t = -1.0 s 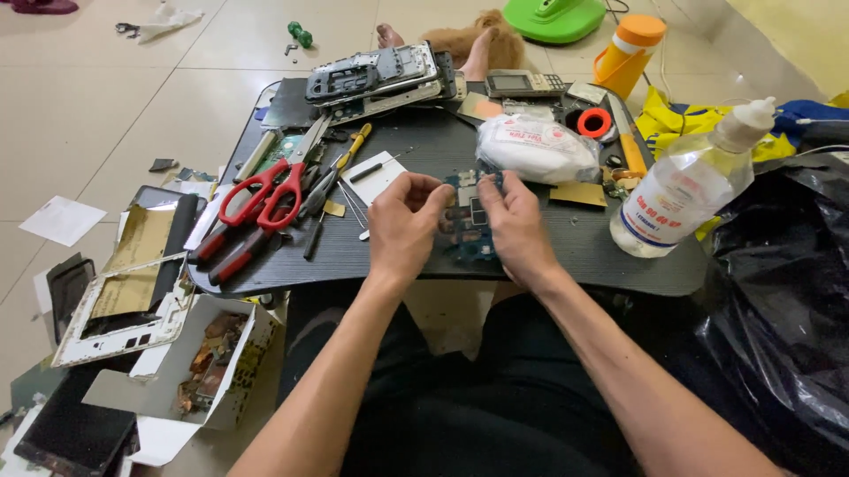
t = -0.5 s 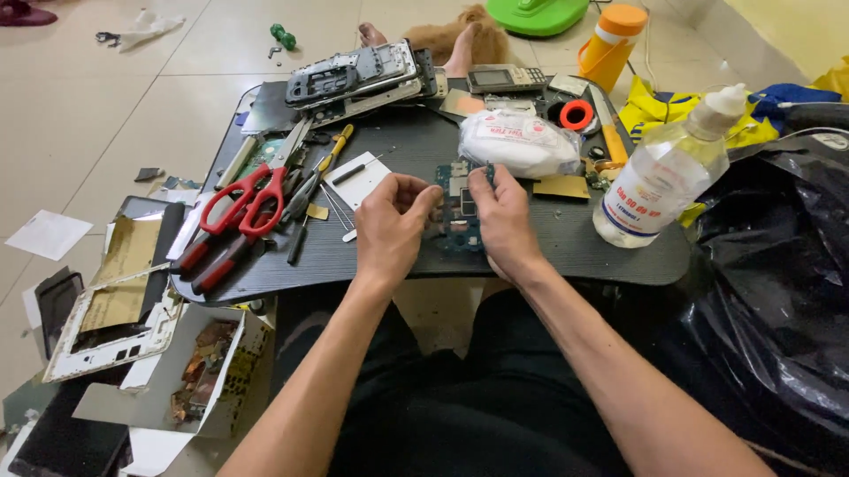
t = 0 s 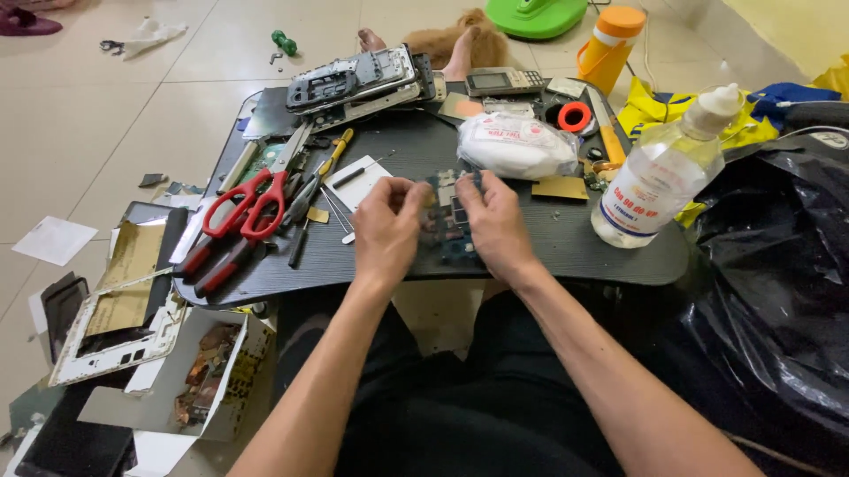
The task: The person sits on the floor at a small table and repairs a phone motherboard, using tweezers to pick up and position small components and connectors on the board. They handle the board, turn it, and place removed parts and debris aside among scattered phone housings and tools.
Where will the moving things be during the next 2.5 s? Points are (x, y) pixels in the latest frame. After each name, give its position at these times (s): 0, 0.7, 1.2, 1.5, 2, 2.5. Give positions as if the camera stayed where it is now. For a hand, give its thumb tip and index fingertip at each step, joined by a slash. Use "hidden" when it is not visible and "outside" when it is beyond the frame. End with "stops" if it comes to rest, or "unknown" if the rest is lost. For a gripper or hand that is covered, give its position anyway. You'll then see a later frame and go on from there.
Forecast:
left hand: (424, 186)/(422, 192) (426, 185)/(423, 193) (426, 189)/(422, 195) (424, 187)/(420, 193) (433, 194)/(429, 197) (436, 198)/(429, 202)

